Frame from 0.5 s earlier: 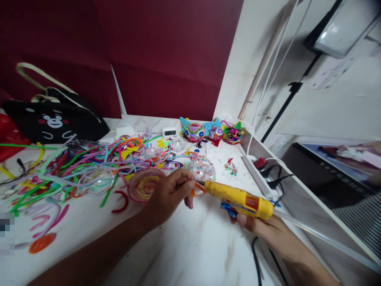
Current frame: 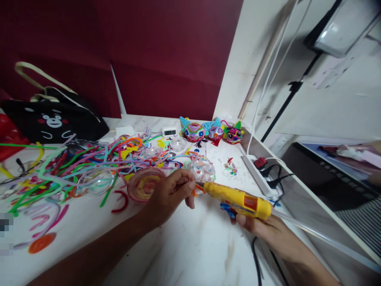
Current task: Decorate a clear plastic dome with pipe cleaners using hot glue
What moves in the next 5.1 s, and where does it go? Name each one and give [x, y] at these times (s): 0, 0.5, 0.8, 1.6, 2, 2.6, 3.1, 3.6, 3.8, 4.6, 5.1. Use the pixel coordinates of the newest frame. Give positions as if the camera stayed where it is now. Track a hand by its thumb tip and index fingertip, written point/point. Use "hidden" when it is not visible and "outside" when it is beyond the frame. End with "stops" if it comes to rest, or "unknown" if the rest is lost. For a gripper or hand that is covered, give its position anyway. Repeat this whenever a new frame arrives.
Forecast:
yellow hot glue gun: [238, 200] [237, 203] [236, 203] [235, 207] [235, 208] [234, 209] stops
blue pipe cleaner ring: [227, 209] [226, 209] [225, 210] [223, 212] [222, 212] [220, 212] [220, 213] [219, 214] [193, 228] stops
right hand: [236, 216]/[228, 197] [233, 213]/[226, 215] [231, 215]/[227, 217] [232, 217]/[231, 218] [231, 217]/[229, 217] [231, 218]/[230, 218] [231, 218]/[230, 220] [230, 221]/[230, 221] [229, 222]/[229, 220] [234, 221]/[231, 220] [234, 219]/[230, 219]

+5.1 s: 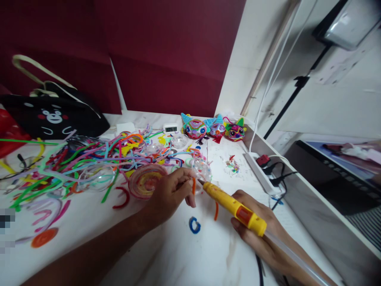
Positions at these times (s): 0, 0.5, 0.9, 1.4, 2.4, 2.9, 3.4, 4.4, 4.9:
yellow hot glue gun: [235, 208] [235, 208] [236, 207] [236, 208] [232, 211] [235, 209] [235, 208] [236, 208] [246, 200]
right hand: [236, 217]/[233, 216] [237, 217]/[232, 218] [235, 217]/[232, 216] [235, 216]/[232, 216] [234, 220]/[230, 217] [234, 218]/[232, 216] [236, 218]/[233, 217] [236, 217]/[232, 217] [241, 211]/[230, 203]

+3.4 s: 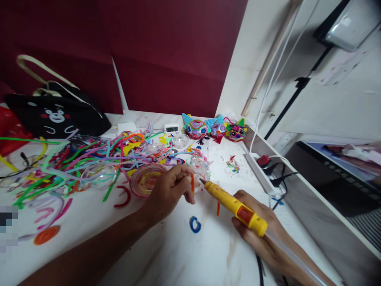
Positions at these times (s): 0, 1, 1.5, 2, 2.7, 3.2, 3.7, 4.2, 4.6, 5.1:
clear plastic dome with orange pipe cleaner trim: [198, 170] [200, 172] [200, 176] [193, 176] [192, 174] [194, 177] [197, 174] stops
yellow hot glue gun: [236, 207] [237, 207] [247, 199] [270, 190] [237, 207] [214, 214] stops
left hand: [191, 178]/[194, 176] [193, 181]/[196, 178] [193, 182]/[195, 177] [187, 173]/[188, 170] [183, 170]/[184, 167] [187, 174]/[187, 169] [189, 177]/[189, 171] [190, 178]/[192, 175] [192, 180]/[194, 175] [193, 184]/[195, 180]
right hand: [237, 218]/[233, 216] [236, 217]/[233, 216] [241, 210]/[231, 203] [268, 194]/[254, 199] [245, 197]/[245, 196] [223, 198]/[210, 198] [210, 187]/[206, 190] [207, 181]/[207, 186] stops

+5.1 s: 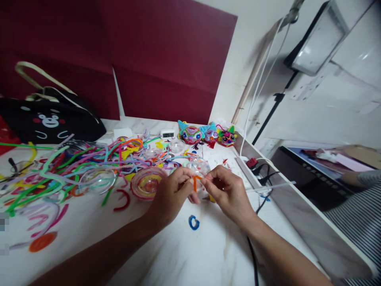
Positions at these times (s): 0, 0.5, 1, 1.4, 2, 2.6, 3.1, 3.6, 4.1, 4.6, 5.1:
clear plastic dome with orange pipe cleaner trim: [198, 172] [197, 172] [195, 171] [193, 170] [192, 172] [192, 173] [189, 173] stops
left hand: [194, 181]/[195, 178] [196, 183]/[197, 183] [197, 183]/[194, 183] [192, 180]/[190, 182] [189, 175]/[186, 175] [188, 176]/[186, 176] [184, 171]/[182, 172] [178, 165]/[175, 169] [178, 167]/[174, 169] [178, 168]/[173, 172] [178, 169]/[171, 174]
right hand: [204, 180]/[206, 185] [202, 183]/[207, 184] [197, 184]/[205, 183] [191, 183]/[201, 183] [201, 181]/[200, 181] [200, 180]/[200, 183] [197, 178]/[197, 178] [191, 188]/[196, 168] [193, 188]/[197, 173] stops

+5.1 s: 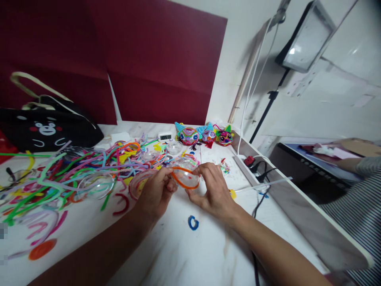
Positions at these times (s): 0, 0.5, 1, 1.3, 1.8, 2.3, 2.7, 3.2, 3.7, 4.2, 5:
left hand: [175, 170]/[168, 175] [168, 167]/[170, 167] [166, 165]/[169, 167] [169, 168]/[172, 170] [171, 169]/[174, 171] [181, 173]/[176, 174] [185, 176]/[181, 177] [184, 177]/[181, 178] [185, 177]/[182, 179] [180, 174]/[180, 178] [185, 172]/[180, 177]
right hand: [189, 189]/[193, 176] [207, 170]/[205, 163] [195, 188]/[203, 163] [197, 184]/[206, 167] [199, 182]/[206, 171] [188, 198]/[193, 174] [188, 190]/[189, 178] [190, 191]/[186, 182] [190, 193]/[184, 183] [192, 192]/[185, 181] [186, 197]/[186, 179]

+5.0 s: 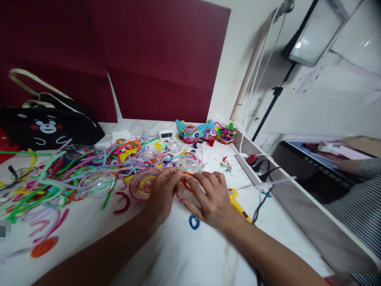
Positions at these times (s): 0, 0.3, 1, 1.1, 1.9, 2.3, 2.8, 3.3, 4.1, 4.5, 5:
clear plastic dome with orange pipe cleaner trim: [189, 168] [190, 170] [190, 168] [191, 169] [192, 171] [192, 174] [194, 177] [191, 175] [192, 173] stops
left hand: [185, 171]/[181, 176] [177, 165]/[175, 170] [168, 167]/[169, 172] [169, 168]/[170, 174] [172, 169]/[167, 179] [172, 169]/[168, 179] [176, 170]/[169, 180] [171, 171]/[169, 177] [171, 171]/[170, 177] [174, 169]/[175, 174] [173, 166]/[178, 170]
right hand: [186, 197]/[187, 178] [212, 163]/[210, 157] [213, 165]/[207, 166] [211, 167]/[208, 169] [209, 174]/[209, 174] [209, 177]/[210, 177] [212, 180]/[210, 178] [214, 175]/[208, 171] [211, 173]/[210, 173] [211, 171]/[207, 167] [209, 171]/[204, 167]

